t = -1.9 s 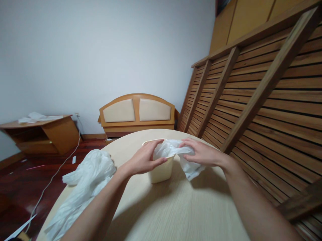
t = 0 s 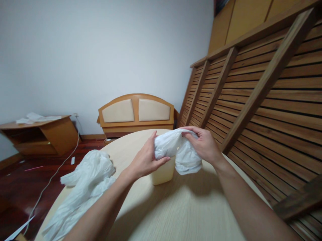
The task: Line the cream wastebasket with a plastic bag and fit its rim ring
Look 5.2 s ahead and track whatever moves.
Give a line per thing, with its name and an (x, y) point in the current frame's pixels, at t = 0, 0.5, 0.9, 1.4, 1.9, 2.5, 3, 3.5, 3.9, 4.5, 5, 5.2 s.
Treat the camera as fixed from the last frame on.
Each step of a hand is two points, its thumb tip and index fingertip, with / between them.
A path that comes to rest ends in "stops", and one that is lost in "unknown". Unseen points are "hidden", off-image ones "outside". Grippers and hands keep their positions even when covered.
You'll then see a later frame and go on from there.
cream wastebasket: (163, 168) (163, 164) (160, 160) (154, 147) stops
white plastic bag with crumpled contents: (179, 149) (188, 137) (200, 146) (188, 156) (173, 173) (177, 189) (173, 184) (174, 188) (170, 191) (175, 202) (179, 205) (179, 205)
left hand: (168, 158)/(158, 131) (168, 158)/(157, 131) (164, 154)/(163, 149) (151, 146)/(156, 143) (156, 144)/(157, 139) (162, 196)/(154, 168) (146, 169)/(143, 161) (158, 194)/(152, 163) (156, 194)/(154, 168) (156, 202)/(159, 184) (158, 200)/(161, 177) (154, 196)/(161, 180)
right hand: (182, 132)/(178, 130) (206, 118)/(203, 114) (204, 121)/(202, 118) (186, 134)/(183, 132) (168, 147)/(167, 148) (173, 160)/(171, 153) (185, 170)/(182, 163) (178, 218)/(165, 167) (169, 218)/(160, 168) (167, 180)/(164, 177) (169, 173)/(167, 176) (168, 184)/(171, 187)

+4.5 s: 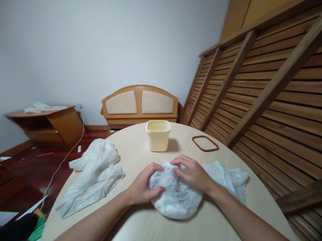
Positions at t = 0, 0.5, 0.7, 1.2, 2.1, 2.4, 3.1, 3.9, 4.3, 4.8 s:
white plastic bag with crumpled contents: (180, 191) (184, 194) (184, 194) (186, 198) (187, 202) (188, 202) (189, 196) (187, 199) (190, 200) (191, 196)
left hand: (162, 189)/(164, 173) (163, 188)/(167, 167) (159, 184)/(166, 169) (167, 191)/(169, 166) (166, 191)/(172, 172) (168, 186)/(172, 182) (161, 181)/(171, 175) (168, 204)/(172, 170) outside/(181, 180) (167, 217)/(174, 173)
right hand: (173, 169)/(170, 167) (175, 163)/(173, 166) (174, 173)/(177, 177) (172, 167)/(171, 170) (173, 172)/(170, 175) (177, 174)/(173, 170) (186, 161)/(186, 164) (172, 183)/(170, 173) (174, 174)/(168, 172) (173, 168)/(172, 173)

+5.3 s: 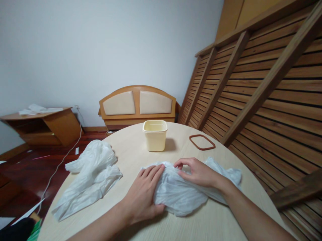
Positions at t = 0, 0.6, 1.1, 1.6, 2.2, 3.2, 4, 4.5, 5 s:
white plastic bag with crumpled contents: (184, 190) (182, 190) (182, 188) (180, 190) (181, 193) (175, 188) (174, 178) (174, 169) (172, 175)
left hand: (160, 206)/(165, 168) (159, 206)/(164, 167) (158, 200)/(162, 166) (156, 201)/(166, 168) (173, 216)/(168, 171) (173, 203)/(165, 178) (167, 187)/(165, 169) (160, 191)/(163, 165) (158, 187)/(161, 169)
right hand: (179, 171)/(173, 168) (172, 170)/(166, 167) (170, 169)/(165, 166) (170, 174)/(162, 166) (168, 181)/(165, 160) (177, 206)/(164, 165) (195, 160)/(196, 153) (202, 139)/(201, 140) (199, 157)/(196, 141)

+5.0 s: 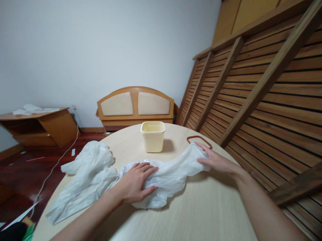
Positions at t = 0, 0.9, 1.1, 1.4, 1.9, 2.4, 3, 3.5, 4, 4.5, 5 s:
white plastic bag with crumpled contents: (169, 176) (173, 179) (172, 177) (170, 172) (172, 176) (172, 178) (169, 174) (167, 170) (166, 170) (168, 169) (170, 173)
left hand: (155, 188)/(159, 169) (157, 195)/(162, 175) (158, 188)/(157, 163) (156, 179)/(157, 167) (156, 185)/(159, 173) (155, 186)/(159, 174) (154, 183)/(156, 168) (146, 178)/(153, 168) (148, 180)/(152, 170) (161, 190)/(165, 174) (158, 211)/(161, 210)
right hand: (195, 158)/(193, 142) (197, 168)/(193, 160) (199, 166)/(193, 156) (200, 162)/(203, 161) (198, 161)/(196, 164) (194, 160)/(196, 161) (198, 150)/(197, 142) (205, 162)/(201, 163) (212, 175)/(211, 178) (201, 155)/(201, 161) (200, 153)/(200, 156)

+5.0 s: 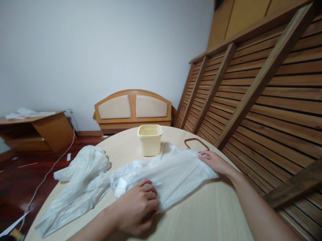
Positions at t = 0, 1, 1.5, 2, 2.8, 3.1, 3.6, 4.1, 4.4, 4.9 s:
white plastic bag with crumpled contents: (166, 177) (169, 190) (167, 198) (168, 196) (168, 203) (170, 206) (171, 207) (170, 207) (169, 202) (171, 202)
left hand: (153, 219)/(157, 218) (163, 217)/(168, 194) (139, 172)/(142, 168) (134, 164)/(135, 167) (144, 170)/(146, 174) (144, 177)/(144, 182) (140, 177)/(144, 178) (138, 160)/(138, 162) (140, 163)/(141, 162) (163, 211)/(161, 187)
right hand: (196, 157)/(196, 159) (177, 164)/(175, 159) (177, 162)/(172, 159) (188, 155)/(187, 157) (168, 169)/(166, 169) (164, 175)/(168, 183) (167, 183)/(164, 185) (164, 179)/(163, 179) (171, 161)/(167, 158) (161, 182)/(155, 171)

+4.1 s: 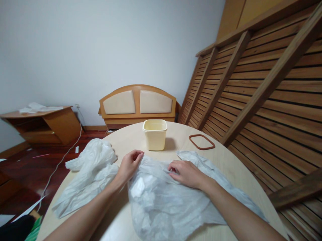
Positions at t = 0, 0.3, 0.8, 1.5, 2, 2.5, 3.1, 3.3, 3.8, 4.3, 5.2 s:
white plastic bag with crumpled contents: (176, 198) (175, 194) (177, 194) (172, 192) (170, 185) (172, 183) (170, 182) (169, 184) (176, 179) (176, 178) (175, 172)
left hand: (144, 153)/(144, 155) (147, 156)/(147, 155) (169, 201)/(167, 180) (159, 190)/(159, 176) (166, 196)/(160, 195) (168, 212)/(170, 173) (168, 196)/(164, 167) (170, 200)/(163, 174) (170, 197)/(163, 170) (170, 199)/(165, 169) (171, 193)/(163, 163)
right hand: (170, 173)/(169, 172) (177, 155)/(172, 152) (167, 175)/(161, 165) (174, 212)/(162, 170) (173, 192)/(165, 174) (178, 181)/(166, 166) (175, 202)/(168, 182) (174, 200)/(166, 187) (187, 159)/(182, 152) (189, 154)/(191, 156) (199, 152)/(200, 151)

